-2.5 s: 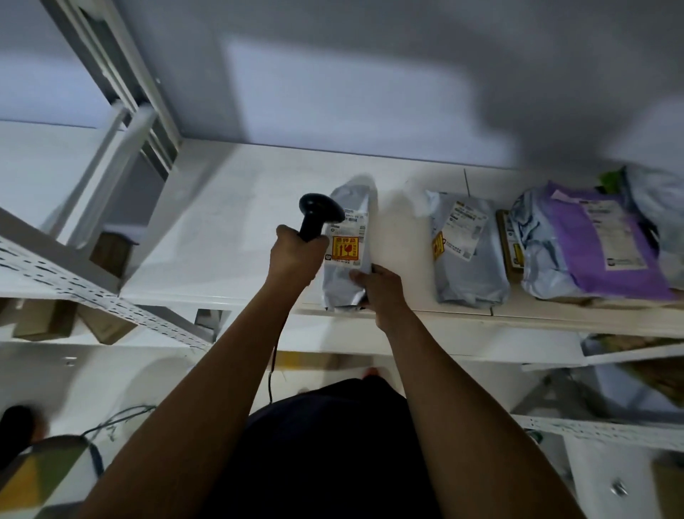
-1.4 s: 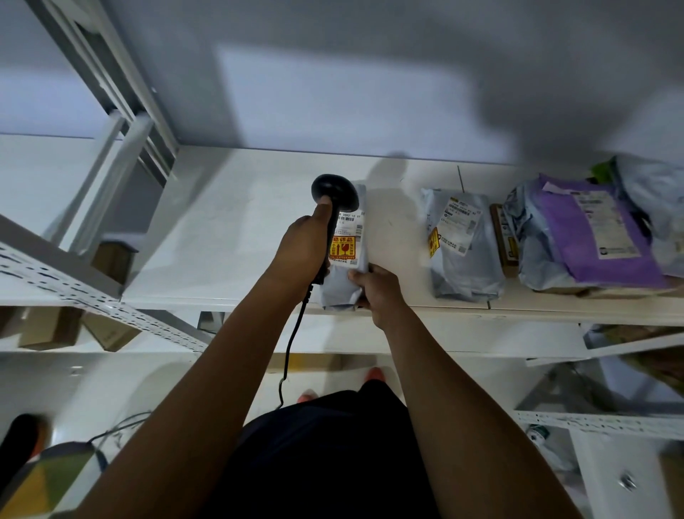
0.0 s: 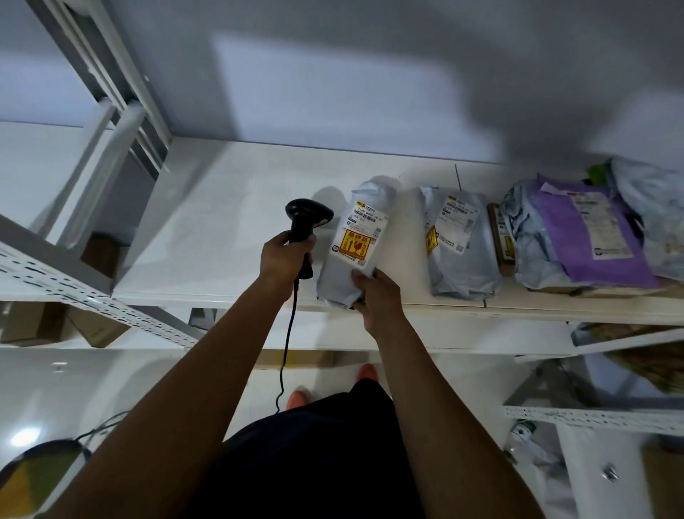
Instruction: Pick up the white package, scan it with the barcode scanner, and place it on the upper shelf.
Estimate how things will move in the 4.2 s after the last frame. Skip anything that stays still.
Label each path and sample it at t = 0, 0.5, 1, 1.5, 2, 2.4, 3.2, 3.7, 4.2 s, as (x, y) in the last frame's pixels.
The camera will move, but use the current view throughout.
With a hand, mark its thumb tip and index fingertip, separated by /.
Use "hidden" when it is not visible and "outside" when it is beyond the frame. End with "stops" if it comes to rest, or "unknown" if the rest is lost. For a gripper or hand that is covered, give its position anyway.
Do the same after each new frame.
black corded barcode scanner: (303, 227) (306, 230) (309, 242) stops
narrow white package with yellow fragile sticker: (357, 242) (382, 227) (499, 205) outside outside outside hidden hidden hidden
left hand: (313, 241)/(310, 244) (350, 247)/(331, 234) (464, 254)/(444, 255) outside/(637, 320) outside outside outside unknown
right hand: (348, 276)/(353, 265) (370, 266)/(377, 252) (473, 258)/(480, 242) (674, 320)/(669, 291) outside outside outside unknown

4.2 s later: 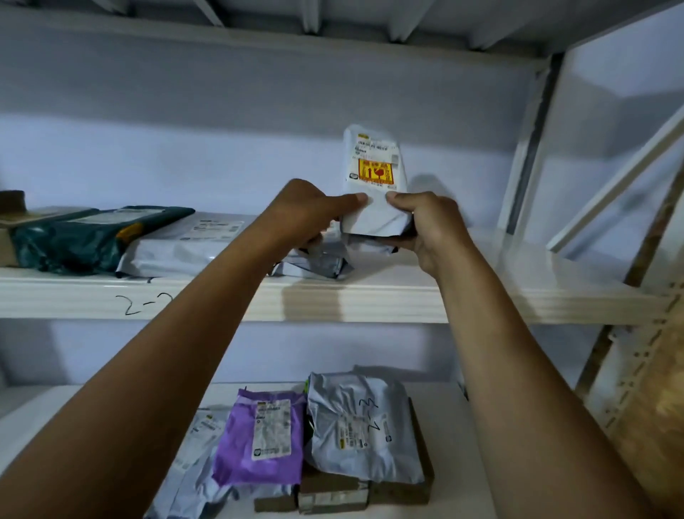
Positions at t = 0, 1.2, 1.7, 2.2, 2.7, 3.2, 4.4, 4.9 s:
narrow white package with yellow fragile sticker: (375, 182) (369, 243) (368, 245) (366, 245) (362, 248) (359, 253) (361, 243) (342, 272)
left hand: (362, 193)/(332, 223) (353, 234)/(348, 229) (352, 235)/(342, 234) (353, 235)/(343, 232) (354, 235)/(343, 234) (355, 234)/(339, 241) (315, 270)/(301, 245) (107, 336)/(110, 314)
right hand: (385, 201)/(388, 204) (385, 229)/(394, 255) (383, 223)/(396, 247) (377, 215)/(385, 224) (370, 243)/(368, 242) (366, 242)/(369, 243) (341, 262)/(349, 253) (167, 329)/(157, 307)

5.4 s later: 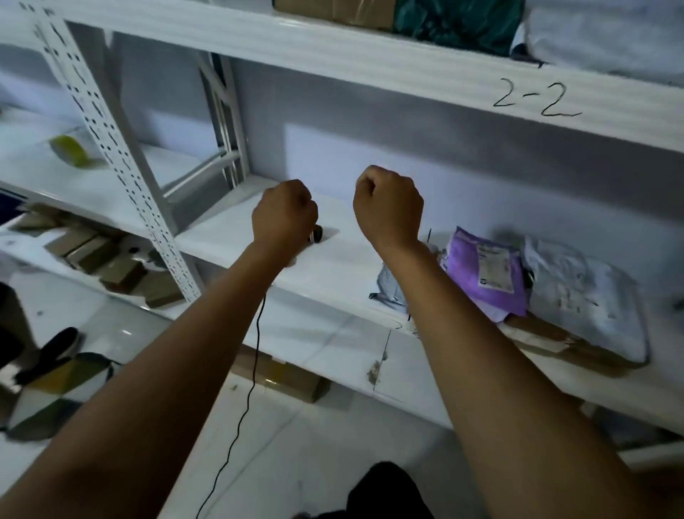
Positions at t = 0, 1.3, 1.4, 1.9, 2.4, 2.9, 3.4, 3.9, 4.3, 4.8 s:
black corded barcode scanner: (314, 235) (309, 244) (318, 240) (361, 249) (379, 259) (344, 250) (318, 228) (318, 204) (321, 181) (322, 167)
wide white package with slanted label: (391, 285) (391, 285) (391, 285) (391, 285) (404, 269) (377, 275) (354, 252) (357, 258) stops
left hand: (300, 210)/(305, 208) (294, 246)/(295, 247) (304, 249)/(303, 247) (361, 259)/(361, 255) (378, 271)/(376, 270) (349, 266)/(348, 260) (320, 244)/(318, 239) (318, 212)/(314, 215) (326, 188)/(318, 189) (326, 174)/(314, 176)
right hand: (375, 187)/(363, 196) (294, 247)/(294, 251) (303, 246)/(302, 245) (386, 253)/(379, 266) (389, 272)/(414, 273) (385, 284)/(384, 293) (347, 260)/(356, 265) stops

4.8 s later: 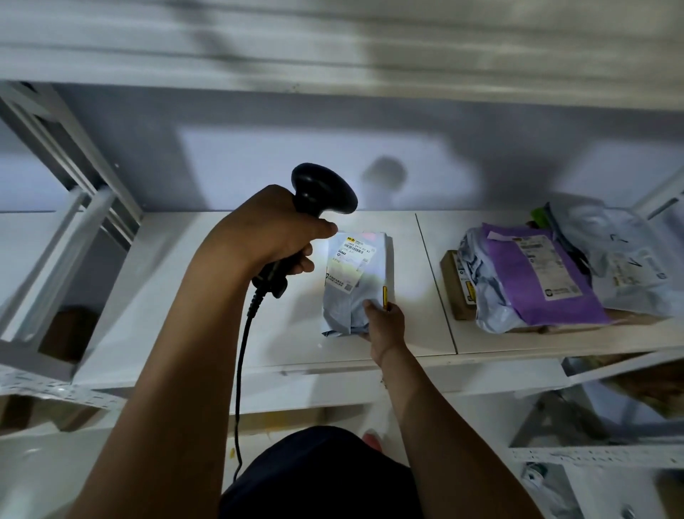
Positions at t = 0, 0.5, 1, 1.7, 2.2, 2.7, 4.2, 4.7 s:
black corded barcode scanner: (308, 209) (310, 214) (309, 219) (314, 223) (316, 223) (316, 226) (320, 231) (320, 233)
left hand: (330, 227)/(312, 237) (330, 232)/(313, 241) (329, 237)/(311, 245) (333, 242)/(315, 251) (334, 240)/(315, 250) (334, 243)/(318, 250) (338, 248)/(322, 255) (338, 249)/(324, 254)

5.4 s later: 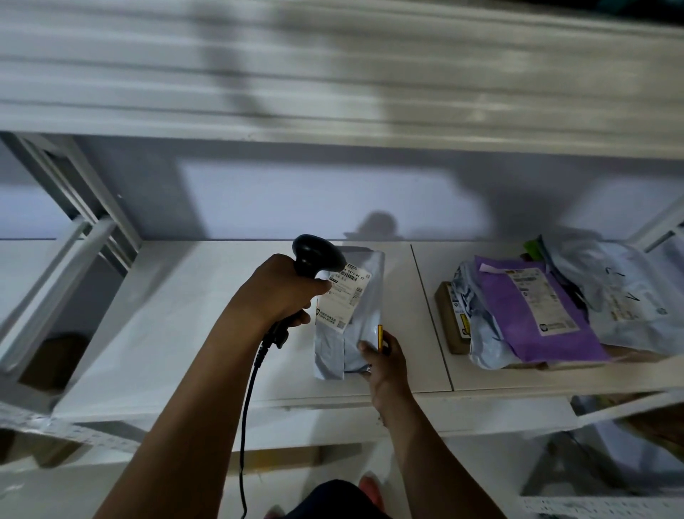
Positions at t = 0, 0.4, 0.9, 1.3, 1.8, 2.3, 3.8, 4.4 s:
black corded barcode scanner: (309, 268) (309, 269) (312, 269) (315, 272) (312, 273) (248, 301) (258, 329) (258, 329)
wide white package with slanted label: (348, 312) (348, 312) (347, 312) (347, 313) (348, 312) (348, 310) (355, 267) (479, 301)
left hand: (325, 282)/(311, 290) (324, 285)/(309, 293) (327, 286)/(315, 293) (330, 288)/(319, 296) (328, 287)/(315, 297) (270, 323)/(249, 316) (338, 348)/(332, 301) (442, 430)/(412, 376)
right hand: (357, 345)/(370, 331) (356, 344)/(367, 331) (355, 344)/(367, 330) (356, 346)/(367, 331) (356, 346)/(367, 331) (355, 345)/(363, 334) (373, 337)/(369, 319) (502, 419)/(494, 374)

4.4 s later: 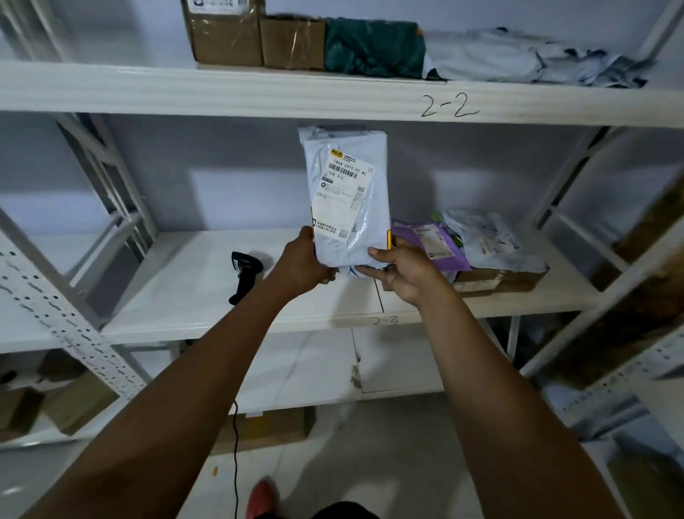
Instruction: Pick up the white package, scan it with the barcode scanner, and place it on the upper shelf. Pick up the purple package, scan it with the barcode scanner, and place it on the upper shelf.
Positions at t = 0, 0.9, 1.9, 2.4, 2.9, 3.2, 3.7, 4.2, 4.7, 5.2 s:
black corded barcode scanner: (245, 276) (245, 276) (245, 276) (245, 276) (245, 276) (245, 276) (245, 276) (246, 283) (264, 277) (337, 237)
wide white package with slanted label: (348, 198) (486, 58) outside outside outside (371, 1) (374, 2) hidden hidden hidden
left hand: (337, 265)/(323, 244) (428, 177)/(405, 148) outside outside outside (362, 2)/outside (324, 106)/(307, 131) (247, 265)/(244, 261) (265, 280)/(260, 279) (344, 234)/(340, 237)
right hand: (365, 256)/(365, 240) (491, 150)/(488, 144) outside outside outside outside/(408, 10) (351, 103)/(345, 99) (290, 233)/(289, 235) (279, 267)/(284, 267) (370, 229)/(365, 228)

